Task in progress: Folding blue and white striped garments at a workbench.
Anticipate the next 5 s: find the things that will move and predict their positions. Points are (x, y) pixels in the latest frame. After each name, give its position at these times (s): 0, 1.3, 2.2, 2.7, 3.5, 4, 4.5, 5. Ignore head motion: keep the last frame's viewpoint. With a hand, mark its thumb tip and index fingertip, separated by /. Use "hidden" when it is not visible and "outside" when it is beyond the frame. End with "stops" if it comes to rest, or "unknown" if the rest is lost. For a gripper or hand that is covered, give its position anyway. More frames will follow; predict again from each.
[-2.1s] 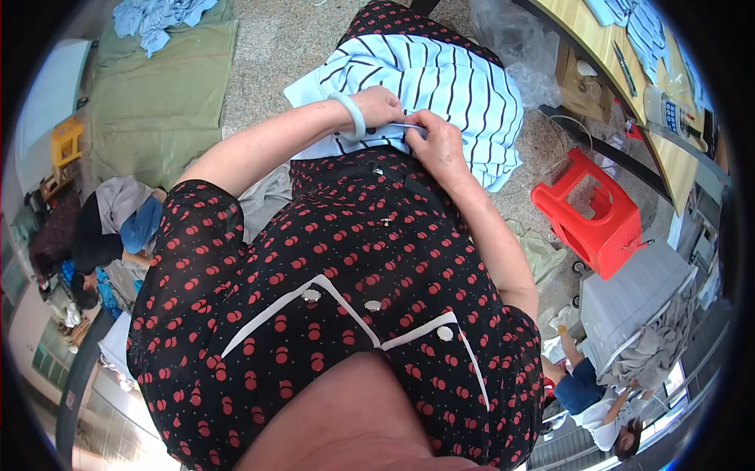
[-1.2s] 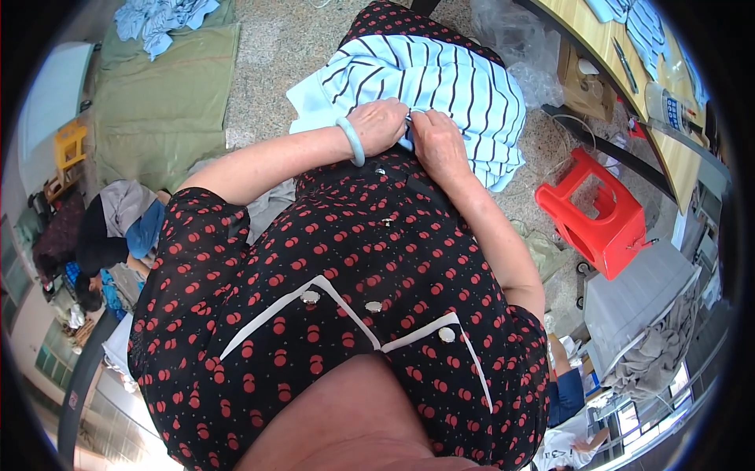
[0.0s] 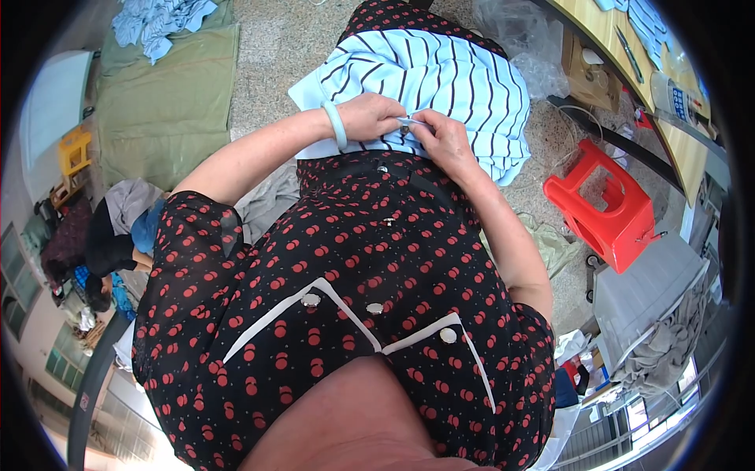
light blue striped shirt: (425, 85) (441, 86) (439, 79) (440, 79) (441, 79) (439, 81) (449, 84) (451, 83)
left hand: (397, 125)/(398, 123) (436, 118)/(428, 113) (441, 114)/(431, 118) (440, 122)/(431, 114) (431, 114)/(428, 111) (437, 132)/(434, 127) (439, 129)/(429, 121) (455, 138)/(454, 126)
right hand: (413, 125)/(414, 121) (442, 137)/(441, 131) (450, 125)/(448, 119) (451, 124)/(451, 119) (451, 121)/(450, 117) (446, 118)/(449, 120) (469, 143)/(468, 135) (474, 143)/(471, 138)

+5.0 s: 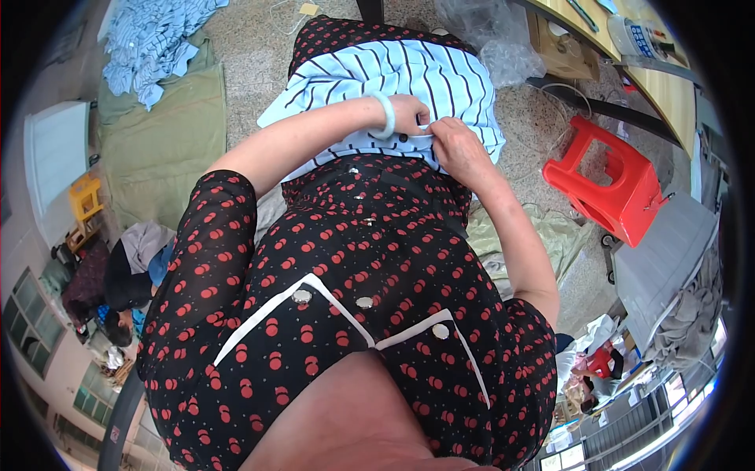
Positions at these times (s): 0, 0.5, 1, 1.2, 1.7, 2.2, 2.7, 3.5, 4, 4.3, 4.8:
light blue striped shirt: (407, 85) (401, 80) (400, 81) (400, 81) (393, 83) stops
left hand: (424, 138)/(422, 126) (434, 120)/(429, 112) (430, 121)/(426, 125) (428, 124)/(424, 131) (433, 118)/(427, 125) (433, 114)/(428, 115) (434, 116)/(427, 121) (426, 125)/(424, 124) (423, 124)/(421, 122) (427, 129)/(426, 128) (434, 118)/(429, 125)
right hand: (438, 138)/(435, 133) (442, 131)/(439, 125) (444, 132)/(441, 128) (446, 134)/(438, 130) (442, 128)/(441, 121) (447, 129)/(444, 122) (446, 125)/(442, 118) (446, 130)/(436, 119) (444, 127)/(435, 118) (446, 128)/(445, 113) (446, 122)/(443, 114)

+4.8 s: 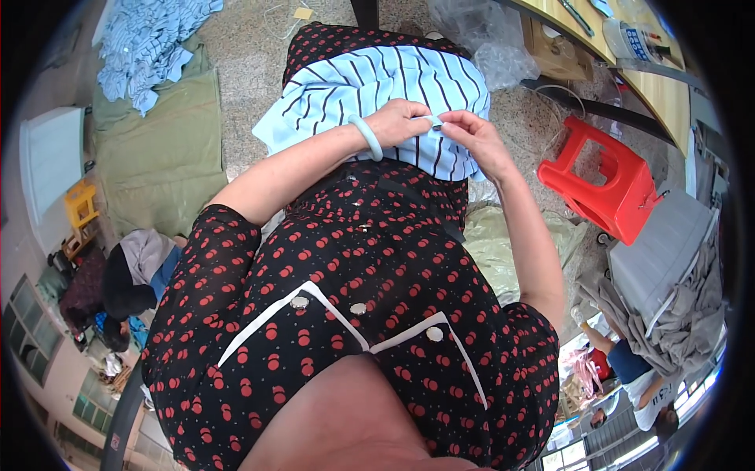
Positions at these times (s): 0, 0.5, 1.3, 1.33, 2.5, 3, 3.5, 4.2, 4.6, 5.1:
light blue striped shirt: (389, 92) (392, 86) (306, 61) (276, 52) hidden hidden hidden hidden hidden hidden
left hand: (431, 123)/(426, 131) (425, 118)/(419, 129) (252, 32)/(260, 22) (211, 26)/(221, 18) outside outside unknown
right hand: (443, 128)/(440, 120) (432, 137)/(432, 112) (455, 85)/(452, 72) (454, 84)/(451, 71) unknown

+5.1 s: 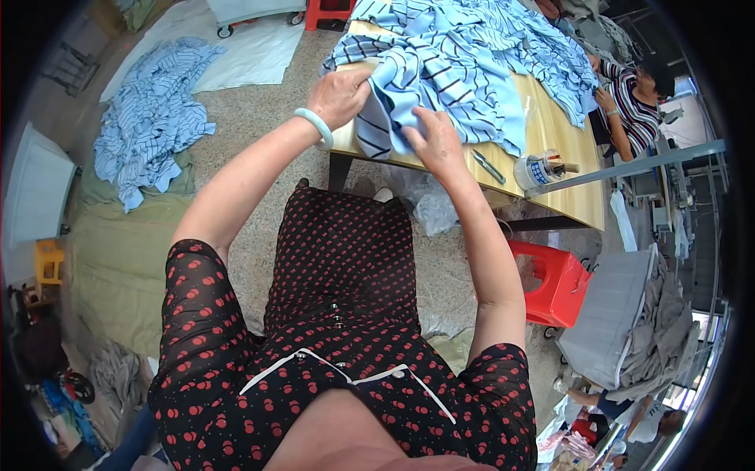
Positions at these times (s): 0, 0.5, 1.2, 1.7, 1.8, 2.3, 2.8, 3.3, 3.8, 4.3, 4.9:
light blue striped shirt: (419, 88) (434, 92) (378, 129) (330, 146) (314, 137) (326, 187) (334, 211) (338, 230) (333, 246) (277, 286) (155, 242)
left hand: (369, 82)/(372, 77) (387, 94)/(390, 93) (398, 68)/(400, 54) (391, 75)/(396, 49) (383, 73)/(387, 44) (390, 106)/(406, 78) (349, 207)/(368, 160) (361, 220)/(378, 197) (354, 205)/(364, 170) (212, 279)/(227, 258) (16, 306)/(20, 288)
right hand: (409, 132)/(417, 113) (424, 81)/(417, 80) (166, 230)/(165, 226) (159, 346)/(157, 341) (163, 362)/(160, 355) (188, 355)/(176, 347) (353, 217)/(359, 170) (377, 191)/(379, 186) (357, 207)/(354, 202) (356, 194)/(355, 190) (340, 145)/(342, 140)

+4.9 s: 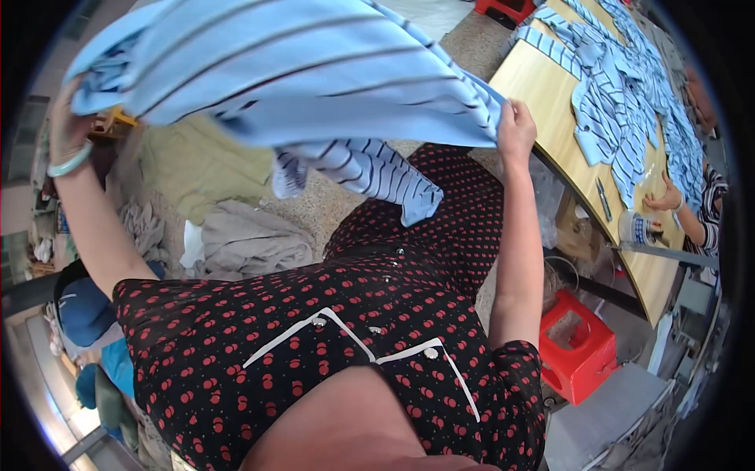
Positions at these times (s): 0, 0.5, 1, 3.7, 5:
light blue striped shirt: (301, 77) (273, 109) (342, 81) (577, 306) (447, 213)
dark metal thread snips: (603, 199) (603, 199) (603, 199) hidden (586, 186)
left hand: (94, 80)/(109, 68) outside outside (631, 236)/(641, 250) (422, 229)/(426, 225)
right hand: (500, 103)/(501, 101) (460, 117)/(460, 109) (361, 50)/(369, 17) (516, 2)/(481, 7) (589, 206)/(588, 203)

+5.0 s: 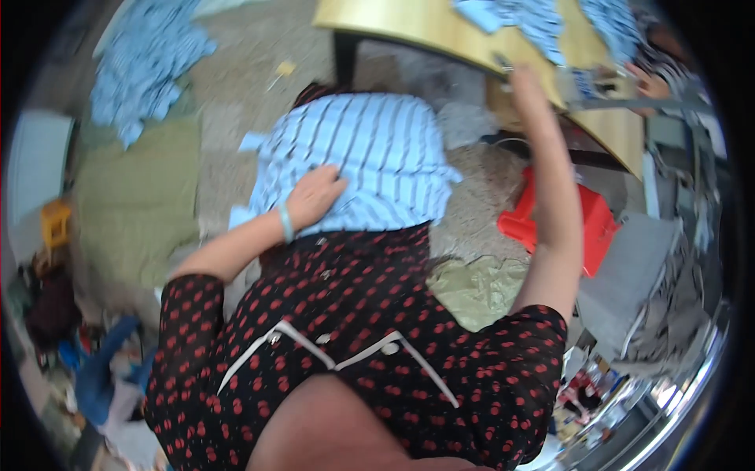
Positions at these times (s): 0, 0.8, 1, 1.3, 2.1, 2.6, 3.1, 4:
light blue striped shirt: (354, 162) (349, 161) (344, 163) (347, 163) (343, 184) stops
dark metal thread snips: (504, 64) (337, 195) (329, 194) (327, 203) (397, 209) (390, 166) stops
left hand: (335, 192)/(337, 186) (329, 169)/(337, 155) (326, 174)/(334, 158) (326, 170)/(337, 158) (334, 191)/(335, 196) (349, 156)/(359, 163) (356, 157)/(366, 163) (348, 156)/(361, 159)
right hand: (517, 83)/(515, 80) (334, 198)/(318, 185) (327, 201)/(314, 186) (326, 215)/(320, 203) (407, 215)/(396, 207) (379, 188)/(388, 168) (377, 182)/(383, 166) (374, 179)/(377, 161)

